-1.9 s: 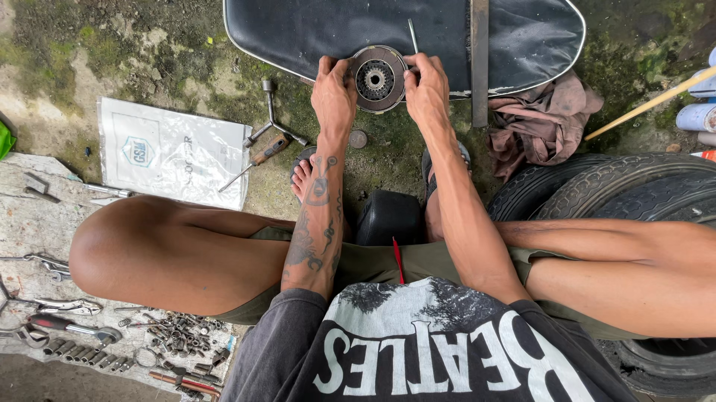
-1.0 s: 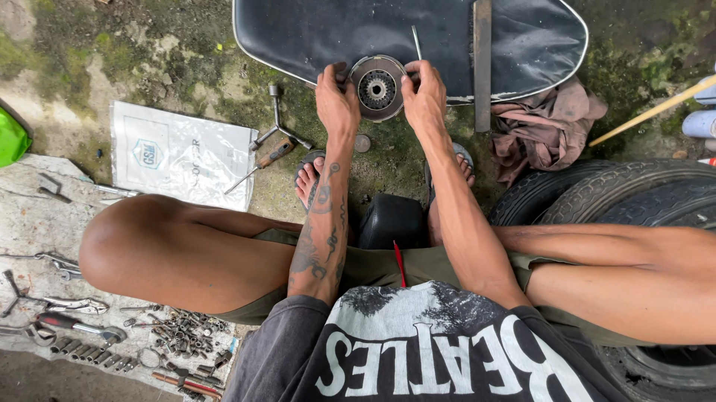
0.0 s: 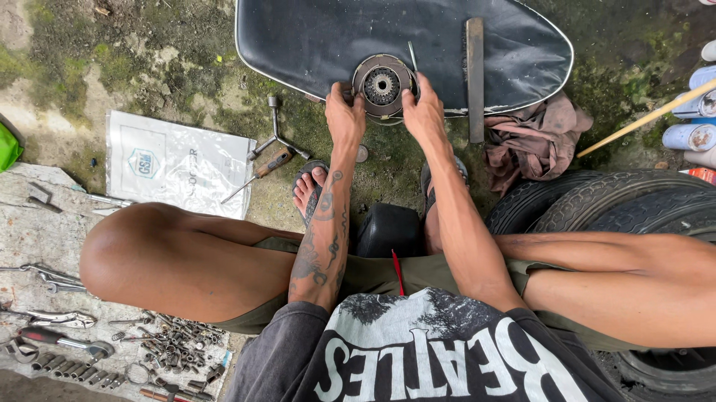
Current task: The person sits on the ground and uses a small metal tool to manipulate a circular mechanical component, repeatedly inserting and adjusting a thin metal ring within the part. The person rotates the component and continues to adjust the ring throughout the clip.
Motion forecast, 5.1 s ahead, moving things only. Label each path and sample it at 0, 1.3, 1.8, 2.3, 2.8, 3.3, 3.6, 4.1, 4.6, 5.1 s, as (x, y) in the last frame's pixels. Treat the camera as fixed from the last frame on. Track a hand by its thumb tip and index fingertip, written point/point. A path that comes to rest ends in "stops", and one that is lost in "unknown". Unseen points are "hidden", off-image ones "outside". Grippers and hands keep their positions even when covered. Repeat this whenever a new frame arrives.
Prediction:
thin metal snap ring: (384, 92) (384, 84) (385, 83) (385, 82) (384, 84) (384, 85) (385, 82) (387, 81) (399, 70) (402, 93)
left hand: (360, 94)/(352, 89) (350, 87)/(351, 80) (350, 86)/(352, 80) (359, 81)/(354, 67) (359, 82)/(356, 67) (354, 81)/(357, 70) (355, 73)/(353, 60) (361, 69)/(360, 60) (365, 44)/(376, 44) (377, 65)/(393, 56)
right hand: (407, 92)/(414, 76) (410, 91)/(412, 72) (411, 87)/(415, 64) (409, 95)/(414, 70) (407, 93)/(412, 67) (406, 95)/(410, 70) (411, 83)/(412, 63) (412, 74)/(413, 70) (434, 44)/(427, 39) (430, 62)/(424, 68)

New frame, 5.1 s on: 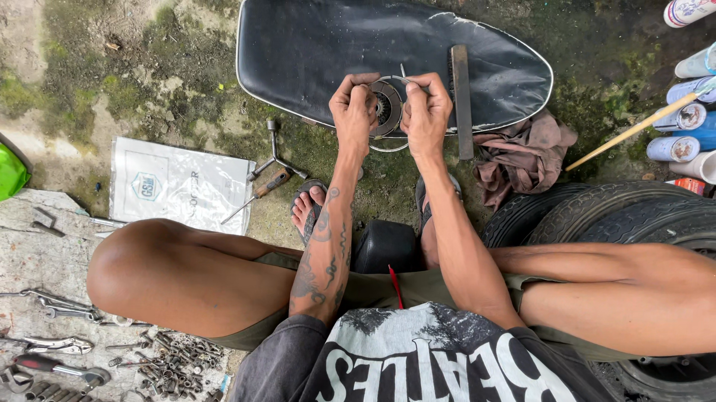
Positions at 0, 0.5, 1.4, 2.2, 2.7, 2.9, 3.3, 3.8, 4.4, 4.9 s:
thin metal snap ring: (388, 114) (377, 87) (388, 112) (390, 121) (403, 110) (392, 116) (389, 123) (396, 101) (376, 108) (376, 112)
left hand: (364, 89)/(379, 81) (347, 73)/(359, 60) (359, 90)/(371, 88) (366, 100)/(381, 91) (378, 95)/(381, 86) (370, 94)/(375, 90) (371, 95)/(374, 101) (357, 85)/(364, 94) (370, 88)/(376, 69) (367, 86)/(376, 75)
right hand: (413, 86)/(407, 91) (416, 85)/(399, 92) (419, 86)/(424, 116) (413, 96)/(406, 89) (427, 86)/(418, 79) (417, 92)/(413, 88) (411, 101)/(409, 101) (414, 90)/(402, 82) (391, 99)/(384, 95) (361, 140)/(371, 95)

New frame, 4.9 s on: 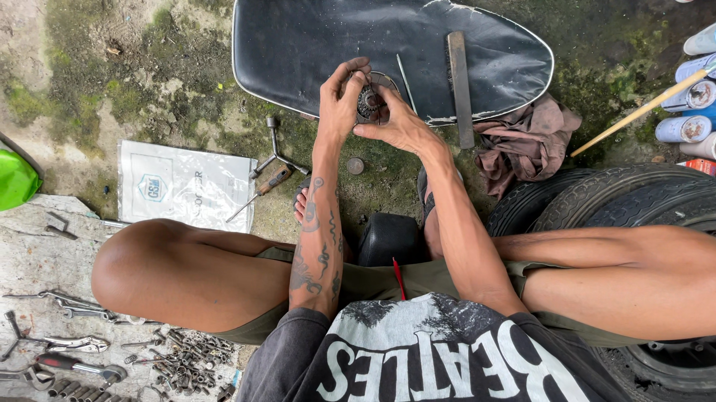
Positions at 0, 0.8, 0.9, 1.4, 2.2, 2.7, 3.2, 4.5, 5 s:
thin metal snap ring: (370, 100) (366, 93) (367, 94) (371, 97) (373, 97) (369, 96) (380, 112) (391, 95) (388, 102)
left hand: (359, 75)/(369, 63) (365, 86)/(361, 49) (365, 87)/(363, 56) (365, 86)/(368, 61) (358, 83)/(369, 69) (341, 75)/(354, 76) (352, 91)/(361, 90) (363, 90)/(365, 88) (357, 90)/(374, 76)
right hand: (355, 129)/(365, 83) (362, 121)/(370, 74) (359, 123)/(368, 77) (361, 119)/(365, 87) (359, 119)/(366, 91) (396, 86)/(392, 71) (407, 89)/(395, 85) (425, 71)/(409, 71) (411, 76)/(404, 73)

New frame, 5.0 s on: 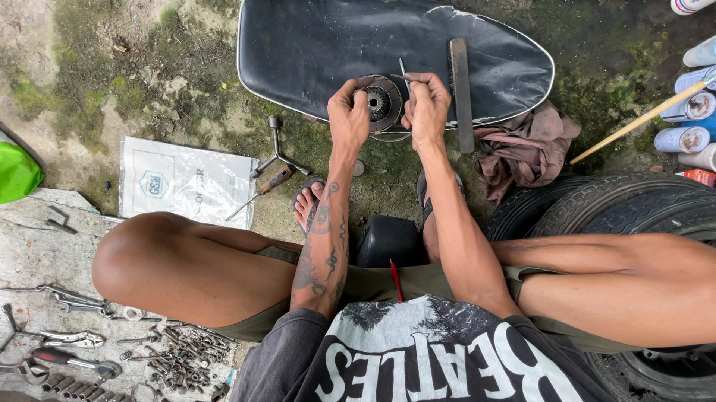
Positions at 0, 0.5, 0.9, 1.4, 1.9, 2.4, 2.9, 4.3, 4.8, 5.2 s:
thin metal snap ring: (389, 107) (385, 115) (371, 97) (379, 101) (380, 101) (380, 106) (390, 99) (385, 117) (385, 117) (386, 97)
left hand: (359, 94)/(376, 82) (357, 101)/(375, 87) (341, 93)/(352, 71) (346, 97)/(354, 90) (350, 96)/(355, 90) (351, 101)/(354, 96) (360, 92)/(365, 92) (360, 92)/(368, 83) (362, 93)/(370, 84) (356, 92)/(363, 85)
right hand: (413, 82)/(406, 79) (406, 91)/(399, 84) (404, 86)/(395, 85) (409, 91)/(406, 85) (410, 91)/(406, 87) (410, 94)/(406, 90) (421, 78)/(413, 82) (403, 89)/(411, 109) (402, 87)/(410, 106) (418, 73)/(406, 92)

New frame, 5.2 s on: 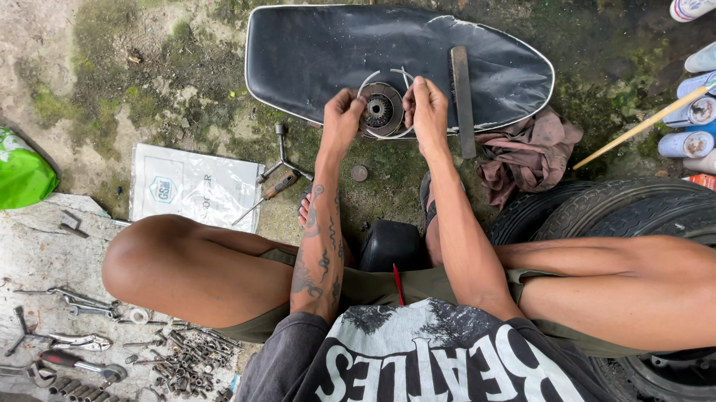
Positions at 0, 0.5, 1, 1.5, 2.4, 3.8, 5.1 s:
thin metal snap ring: (387, 104) (385, 97) (379, 115) (383, 122) (386, 103) (388, 127) (387, 125)
right hand: (417, 80)/(406, 98) (417, 88)/(408, 87) (401, 96)/(396, 88) (405, 96)/(402, 97) (417, 88)/(411, 89) (406, 100)/(401, 96) (406, 99)/(399, 96)

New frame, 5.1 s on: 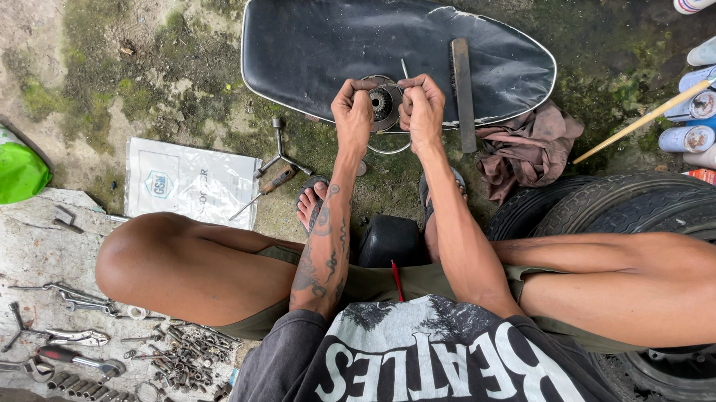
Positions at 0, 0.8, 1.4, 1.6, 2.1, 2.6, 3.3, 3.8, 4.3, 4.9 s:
thin metal snap ring: (388, 118) (374, 100) (376, 104) (376, 102) (377, 101) (375, 102) (375, 100) (375, 100) (374, 104) (371, 119)
left hand: (363, 95)/(375, 90) (344, 91)/(353, 81) (342, 102)/(350, 90) (341, 107)/(347, 90) (345, 106)/(347, 93) (341, 110)/(346, 97) (345, 104)/(347, 86) (344, 96)/(348, 86) (346, 94)/(351, 90) (348, 104)/(342, 100)

